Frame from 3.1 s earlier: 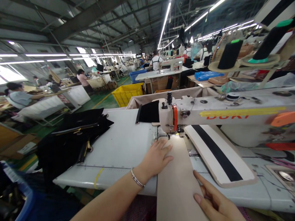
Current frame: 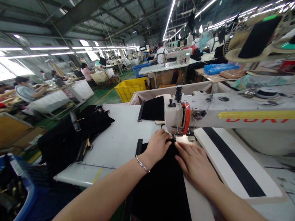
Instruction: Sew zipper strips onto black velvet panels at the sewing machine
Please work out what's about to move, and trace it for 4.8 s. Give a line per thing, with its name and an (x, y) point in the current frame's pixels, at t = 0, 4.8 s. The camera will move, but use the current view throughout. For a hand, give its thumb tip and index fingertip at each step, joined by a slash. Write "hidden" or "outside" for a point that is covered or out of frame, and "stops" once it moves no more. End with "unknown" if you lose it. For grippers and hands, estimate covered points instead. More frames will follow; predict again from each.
black velvet panel with zipper: (159, 184) (158, 178)
left hand: (171, 143)/(172, 142) outside/(187, 216)

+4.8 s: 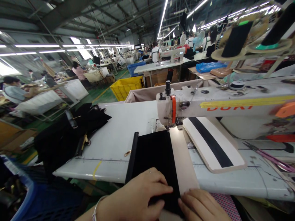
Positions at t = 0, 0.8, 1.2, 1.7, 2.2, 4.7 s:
beige bag panel: (183, 169) (179, 153) (178, 145) (177, 138) (175, 132) hidden
black velvet panel with zipper: (152, 163) (151, 146) (152, 137) (151, 128) (150, 119) hidden
beige bag panel with black stripe: (211, 142) (211, 142) (211, 142) (211, 142) (211, 142) (176, 170)
left hand: (163, 200)/(176, 189) (172, 174)/(176, 164) (167, 171)/(174, 168) (166, 154)/(171, 152) (165, 140)/(169, 139) (169, 154)/(173, 143)

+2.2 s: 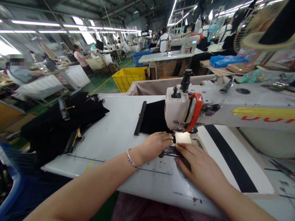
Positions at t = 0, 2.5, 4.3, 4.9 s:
beige bag panel with black stripe: (229, 157) (180, 185) (176, 167) (177, 181)
black velvet panel with zipper: hidden hidden (95, 102) (119, 194)
left hand: (169, 146)/(173, 145) (173, 164)/(179, 151) (44, 137)/(59, 130) (145, 169)/(138, 162)
right hand: (180, 159)/(176, 148) (206, 203)/(201, 177) (180, 159)/(178, 149) (179, 154)/(173, 143)

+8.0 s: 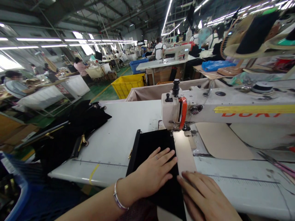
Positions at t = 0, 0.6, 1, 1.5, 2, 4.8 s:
beige bag panel with black stripe: (185, 163) (184, 153) (182, 145) (181, 138) (180, 136) (158, 100)
black velvet panel with zipper: (154, 163) (154, 144) (152, 132) (152, 122) (152, 116) (145, 101)
beige bag panel: (221, 141) (221, 141) (221, 141) (221, 141) (221, 141) (175, 175)
left hand: (173, 177)/(179, 161) (170, 184)/(178, 179) (170, 165)/(176, 162) (168, 146)/(172, 146) (168, 137)/(170, 138) (174, 157)/(176, 143)
right hand: (191, 195)/(180, 180) (187, 186)/(178, 171) (183, 176)/(176, 162) (179, 159)/(175, 147) (177, 148)/(173, 138) (198, 182)/(193, 164)

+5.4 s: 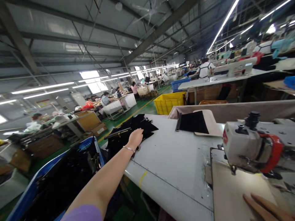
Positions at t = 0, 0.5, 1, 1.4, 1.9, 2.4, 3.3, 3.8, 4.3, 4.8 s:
beige bag panel: outside outside outside outside outside outside outside outside (273, 220) (265, 205)
black velvet panel with zipper: (141, 131) (188, 181) (188, 217) (179, 188) outside outside (215, 220) (212, 205) (209, 186) (207, 169)
left hand: (142, 133)/(144, 129) (196, 174)/(193, 164) (214, 196)/(210, 187) (192, 140)/(190, 141) (230, 178)/(229, 176) (226, 171)/(223, 170) (244, 218)/(246, 201) outside outside outside

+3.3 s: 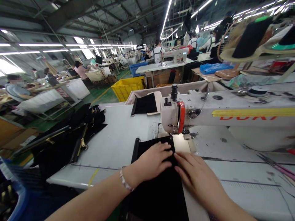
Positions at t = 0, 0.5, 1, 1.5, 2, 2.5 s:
beige bag panel: (189, 175) (186, 169) (185, 163) (183, 155) (181, 147) (180, 140)
black velvet panel with zipper: (157, 181) (154, 172) (153, 158) (153, 144) (153, 133) (152, 123)
left hand: (173, 169)/(175, 156) outside/(178, 212) (173, 200)/(179, 186) (168, 182)/(176, 179) (167, 161)/(173, 160) (166, 146)/(171, 145)
right hand: (179, 169)/(175, 157) (195, 208)/(180, 190) (189, 199)/(179, 181) (186, 191)/(177, 174) (181, 177)/(176, 163) (177, 159)/(174, 148)

